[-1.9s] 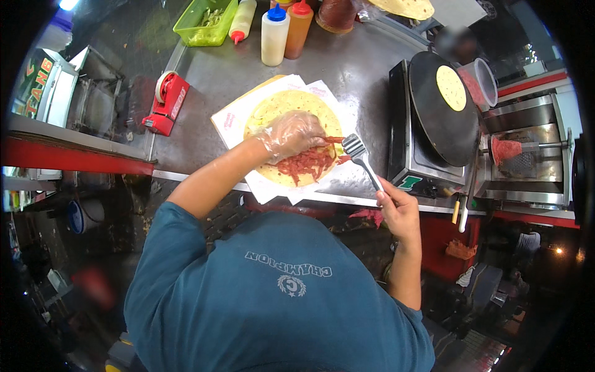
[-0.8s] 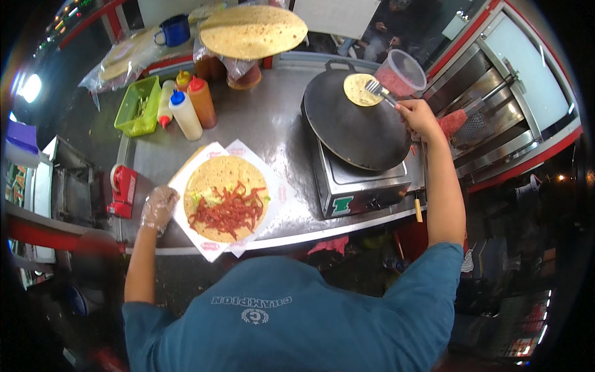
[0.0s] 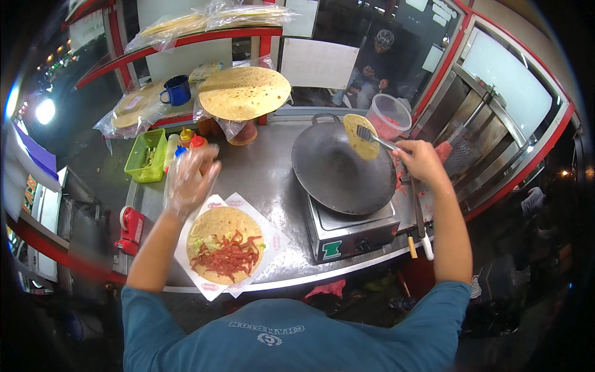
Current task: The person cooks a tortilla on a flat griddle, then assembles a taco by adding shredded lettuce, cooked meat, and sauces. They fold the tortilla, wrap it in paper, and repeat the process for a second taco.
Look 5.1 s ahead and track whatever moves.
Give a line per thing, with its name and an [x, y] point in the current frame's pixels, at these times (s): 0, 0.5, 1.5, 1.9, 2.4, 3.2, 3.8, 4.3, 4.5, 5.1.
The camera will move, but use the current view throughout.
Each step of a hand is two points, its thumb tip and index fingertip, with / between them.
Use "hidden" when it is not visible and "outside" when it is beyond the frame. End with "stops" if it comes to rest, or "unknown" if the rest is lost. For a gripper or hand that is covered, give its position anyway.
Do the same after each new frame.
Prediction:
metal tongs: [379, 141] [373, 160] [436, 173] [431, 212] [404, 153] hidden hidden hidden hidden hidden
small tortilla: [361, 137] [353, 161] [422, 166] [412, 201] stops
large plain tortilla: [244, 94] [257, 87] [340, 111] [349, 162] stops
white sauce bottle with blue cap: [180, 154] [180, 154] [180, 154] [180, 154] [180, 154] [241, 245] [228, 230] [215, 227] [227, 214] [240, 218]
left hand: [218, 169]/[214, 150] [246, 100]/[250, 90] [350, 94]/[355, 90] [342, 305]/[345, 300] [299, 301]/[300, 289] [231, 284]/[226, 237] [221, 347]/[219, 346] [209, 323]/[208, 322] [210, 328]/[210, 328] [209, 329]/[209, 328]
right hand: [394, 155]/[396, 150] [387, 165]/[389, 165] [440, 188]/[442, 184] [436, 226]/[440, 216] [413, 169]/[413, 171] [256, 207]/[233, 211] [215, 219]/[220, 200] [199, 212]/[206, 199] [213, 208]/[222, 193] [232, 199]/[239, 190]

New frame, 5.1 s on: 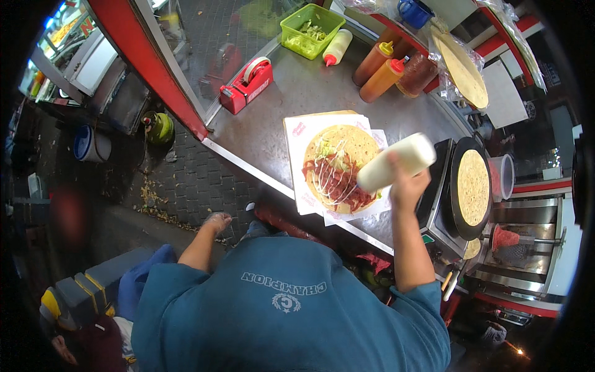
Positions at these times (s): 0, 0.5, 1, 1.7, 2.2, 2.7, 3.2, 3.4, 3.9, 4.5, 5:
white sauce bottle with blue cap: [395, 163] [397, 172] [408, 177] [379, 131] [408, 139] [402, 156] [314, 79] [318, 60] [325, 60] stops
red sauce bottle with yellow cap: [373, 63] [373, 63] [373, 63] [373, 63] [373, 63] [373, 63] [373, 63] [373, 63] [374, 80] [375, 143] [380, 171]
orange sauce bottle with red cap: [382, 80] [382, 80] [382, 80] [382, 80] [382, 80] [382, 80] [382, 80] [381, 79] [395, 82] stops
left hand: [230, 220]/[228, 218] [228, 221]/[225, 220] [227, 219]/[225, 217] [257, 215]/[261, 210] [306, 227]/[318, 220] [348, 217]/[350, 225] [337, 81]/[318, 57] [338, 66]/[317, 34] [384, 102]/[386, 75] [285, 239]/[302, 221] [309, 225]/[320, 230]
right hand: [407, 145]/[413, 140] [410, 154]/[418, 152] [415, 164]/[428, 158] [380, 123]/[387, 119] [395, 130]/[402, 126] [400, 153]/[410, 148] [360, 116]/[380, 104] [365, 86]/[388, 83] [388, 124]/[380, 118] [366, 139]/[383, 133] [363, 168]/[381, 159]

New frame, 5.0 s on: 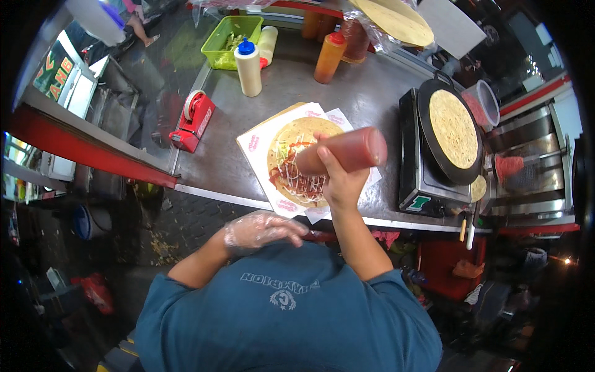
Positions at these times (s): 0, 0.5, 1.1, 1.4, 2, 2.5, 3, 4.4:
metal tongs: hidden hidden [482, 151] [481, 98] [476, 94] [476, 139] [498, 113] hidden
large plain tortilla: [453, 129] [453, 129] [453, 129] [470, 112] [455, 106] [442, 121] [473, 95] [456, 139]
red sauce bottle with yellow cap: [341, 153] [290, 81] [292, 72] stops
left hand: [287, 232]/[304, 231] [307, 84]/[289, 64] [265, 99]/[243, 84] [247, 132]/[236, 123] [245, 151]/[240, 152] [253, 158]/[251, 158] [252, 158]/[250, 158] [274, 181]/[280, 173]
right hand: [320, 157]/[337, 140] [471, 178]/[473, 173] [492, 159]/[490, 173] [495, 121]/[488, 120] [491, 118]/[486, 116] [487, 154]/[482, 160] [507, 139]/[503, 135] [488, 182]/[493, 181]

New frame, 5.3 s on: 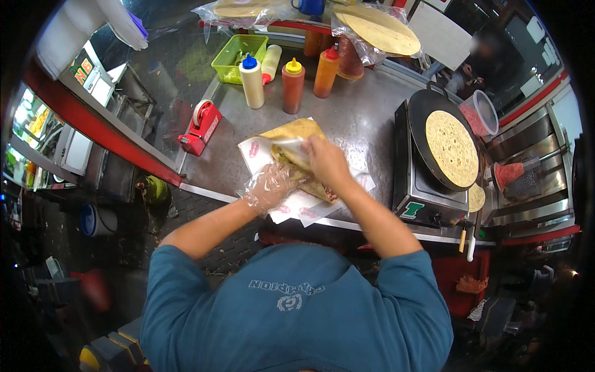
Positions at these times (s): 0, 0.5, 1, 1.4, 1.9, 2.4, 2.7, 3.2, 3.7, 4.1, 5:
tortilla with meat and lettuce: [305, 170] [307, 181] [299, 175] [305, 176] [307, 186] [305, 182] [302, 184] hidden hidden hidden hidden
printed wrapping paper sheet: [325, 191] [318, 173] [336, 163] [336, 163] [336, 163] [336, 163] [336, 163] [310, 160] [322, 160] [315, 171] [305, 164]
left hand: [294, 187]/[303, 177] [296, 185]/[296, 172] [294, 185]/[297, 169] [301, 188]/[302, 166] [293, 203]/[300, 181] [278, 198]/[288, 188] [280, 199]/[289, 187] [299, 153]/[290, 151] [295, 170]/[290, 152] [250, 174]/[255, 176] [276, 160]/[276, 152]
right hand: [304, 145]/[310, 146] [318, 156]/[324, 147] [313, 178]/[318, 166] [315, 159]/[316, 155] [292, 185]/[292, 176] [287, 208]/[289, 208] [293, 200]/[296, 201] [309, 179]/[312, 173] [313, 168]/[313, 163] [307, 177]/[306, 174] [304, 155]/[310, 149]

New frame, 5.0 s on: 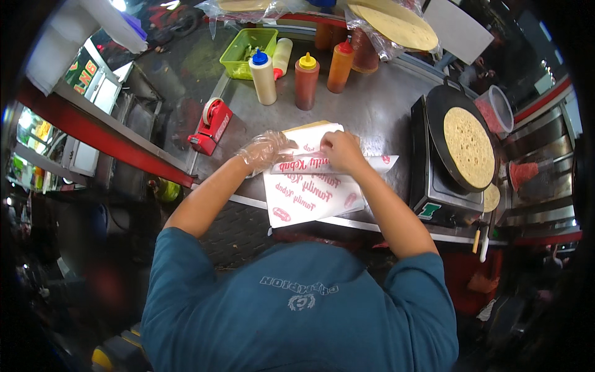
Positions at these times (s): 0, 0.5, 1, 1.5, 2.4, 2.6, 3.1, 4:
printed wrapping paper sheet: [321, 164] [315, 154] [313, 150] [322, 146] [318, 151] [322, 144] [310, 144] [320, 149]
red tape dispenser: [211, 126] [211, 126] [212, 122] [216, 131] [221, 134] [215, 132] stops
left hand: [291, 158]/[290, 150] [308, 173]/[308, 154] [305, 185]/[307, 160] [294, 179]/[304, 168] [306, 188]/[312, 165] [295, 188]/[305, 166] [302, 174]/[298, 151] [304, 186]/[304, 167]
right hand: [320, 153]/[325, 147] [323, 158]/[319, 144] [197, 140]/[200, 141] [263, 130]/[266, 136] [224, 158]/[227, 161] [249, 134]/[258, 140] [337, 161]/[350, 168] [209, 161]/[212, 165]

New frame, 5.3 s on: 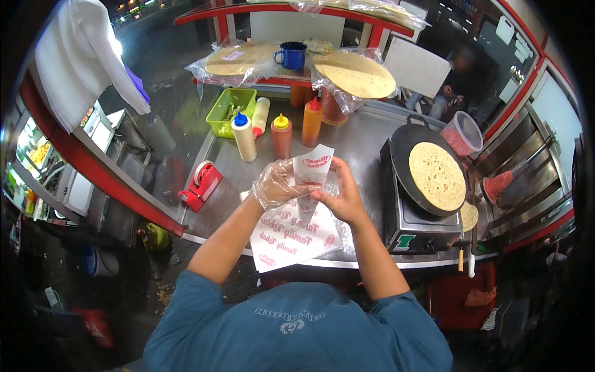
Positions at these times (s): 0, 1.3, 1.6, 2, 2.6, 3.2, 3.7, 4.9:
metal tongs: hidden hidden hidden hidden [471, 216] [457, 208] [449, 189] [466, 175]
large plain tortilla: [437, 176] [437, 176] [437, 176] [437, 176] [437, 176] [437, 176] [439, 170] [412, 154]
printed wrapping paper sheet: [311, 177] [317, 191] [317, 194] [313, 193] [311, 189] [365, 152] stops
red tape dispenser: [201, 186] [205, 164] [204, 162] [199, 165] stops
left hand: [316, 191]/[315, 169] [304, 232]/[307, 225] [298, 239]/[300, 232] [295, 227]/[291, 221] [306, 207]/[292, 199] [303, 145]/[295, 140] [280, 208]/[278, 201] [316, 242]/[309, 229]
right hand: [309, 184]/[319, 163] [208, 176]/[217, 172] [196, 177]/[197, 178] [245, 209]/[245, 208] [379, 186]/[385, 173] [455, 220]/[458, 216] [457, 209]/[457, 196] [467, 175]/[465, 182]

